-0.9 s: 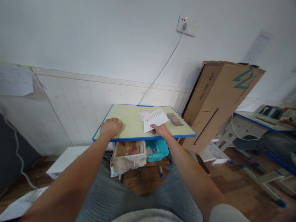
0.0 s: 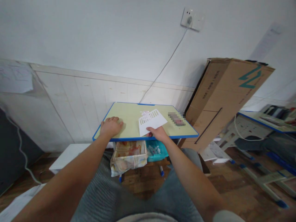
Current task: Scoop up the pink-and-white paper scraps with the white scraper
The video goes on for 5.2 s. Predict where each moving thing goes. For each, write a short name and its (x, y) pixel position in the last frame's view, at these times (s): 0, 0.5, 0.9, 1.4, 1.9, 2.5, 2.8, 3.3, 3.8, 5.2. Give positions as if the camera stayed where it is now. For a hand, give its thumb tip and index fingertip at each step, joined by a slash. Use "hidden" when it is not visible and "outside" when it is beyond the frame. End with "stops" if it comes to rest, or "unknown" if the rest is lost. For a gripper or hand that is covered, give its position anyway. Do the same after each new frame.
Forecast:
white slotted plastic scraper: (152, 122) (158, 115) (153, 106) (144, 107) (158, 108) (158, 111) (161, 107) (156, 111) (157, 113) (161, 121)
small white paper scrap: hidden hidden hidden hidden (145, 121) (144, 124) (144, 124) (144, 124) (145, 125) (153, 137)
left hand: (121, 122)/(119, 120) (125, 115)/(123, 113) (131, 111)/(131, 109) (129, 111)/(129, 110) (131, 110)/(132, 110) stops
right hand: (146, 129)/(147, 129) (149, 120)/(152, 125) (146, 110)/(148, 115) (140, 112)/(141, 114) (150, 113)/(153, 119) (152, 117)/(154, 122) (158, 112)/(159, 113) (148, 117)/(151, 123) (149, 119)/(152, 124) (156, 127)/(159, 130)

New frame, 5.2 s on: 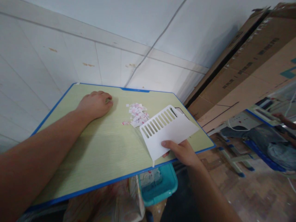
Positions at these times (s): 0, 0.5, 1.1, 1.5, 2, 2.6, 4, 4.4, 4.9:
white slotted plastic scraper: (167, 131) (165, 132) (167, 130) (169, 116) (158, 109) (156, 112) (154, 114) (155, 118) (152, 120)
small white paper scrap: hidden hidden hidden hidden (134, 129) (133, 136) (131, 138) (128, 147) (127, 145)
right hand: (159, 144)/(164, 148) (160, 146)/(164, 147) (157, 142)/(166, 151) (154, 124)/(156, 133) (144, 120)/(148, 126) (143, 124)/(147, 132) (140, 127)/(144, 135) (140, 132)/(145, 143) (138, 134)/(147, 146)

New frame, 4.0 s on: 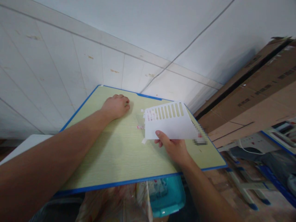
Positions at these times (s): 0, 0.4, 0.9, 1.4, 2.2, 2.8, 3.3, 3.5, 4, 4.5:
white slotted plastic scraper: (169, 122) (170, 126) (166, 127) (179, 134) (182, 141) (180, 141) (175, 134) (177, 135) (177, 138) (176, 143)
small white paper scrap: (144, 141) (142, 150) (141, 148) (152, 157) (165, 175) hidden hidden hidden hidden hidden
right hand: (154, 132)/(156, 141) (155, 137)/(157, 148) (152, 138)/(159, 152) (164, 145)/(168, 157) (172, 153)/(177, 160) (172, 153)/(177, 158) (159, 143)/(161, 154) (161, 143)/(164, 156) (161, 150)/(163, 166) (161, 158)/(164, 172)

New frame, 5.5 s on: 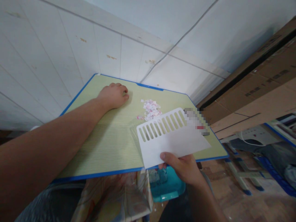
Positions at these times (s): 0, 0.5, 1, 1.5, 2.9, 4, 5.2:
white slotted plastic scraper: (170, 136) (186, 126) (182, 126) (183, 126) (172, 129) (165, 136) (187, 117)
right hand: (158, 153)/(162, 163) (170, 131)/(168, 141) (164, 130)/(163, 143) (165, 130)/(164, 142) (157, 143)/(160, 156) (152, 152)/(153, 164) (172, 121)/(171, 131)

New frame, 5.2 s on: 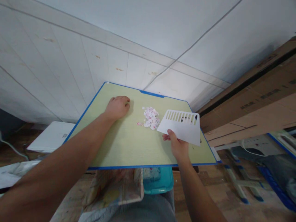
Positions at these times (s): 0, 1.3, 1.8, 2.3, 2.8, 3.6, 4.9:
white slotted plastic scraper: (181, 126) (161, 107) (162, 109) (160, 112) (166, 131) (173, 138) (179, 135)
pile of pink-and-white paper scraps: (151, 118) (147, 119) (142, 118) (137, 116) (144, 117) (144, 117) (154, 121)
small white paper scrap: hidden hidden (137, 134) (137, 134) (144, 146) (153, 160) hidden
left hand: (127, 104)/(130, 102) (126, 102)/(128, 101) (124, 102)/(127, 101) (131, 110)/(134, 109) (124, 103)/(125, 99) (123, 102)/(123, 99) (152, 112)/(149, 105)
right hand: (168, 129)/(166, 137) (160, 113)/(161, 114) (153, 117)/(155, 120) (151, 122)/(152, 126) (156, 141)/(158, 150) (164, 149)/(167, 156) (170, 143)/(170, 147)

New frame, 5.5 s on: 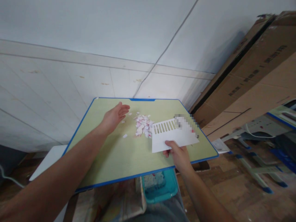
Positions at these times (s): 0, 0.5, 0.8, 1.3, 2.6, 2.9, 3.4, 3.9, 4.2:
white slotted plastic scraper: (173, 133) (142, 114) (138, 115) (142, 116) (168, 129) (171, 132) (170, 137) (172, 142) (172, 142)
small white paper scrap: hidden hidden hidden hidden (146, 142) (148, 148) (148, 153) (154, 166) (154, 166)
left hand: (123, 98)/(131, 107) (95, 92)/(116, 100) (96, 93)/(116, 100) (114, 100)/(119, 104) (118, 116)/(119, 112) stops
right hand: (163, 141)/(165, 145) (130, 122)/(133, 125) (127, 121)/(130, 125) (131, 126)/(132, 127) (156, 135)/(159, 146) (159, 140)/(162, 150) (158, 146)/(162, 157) (164, 151)/(169, 157) (164, 152)/(168, 156)

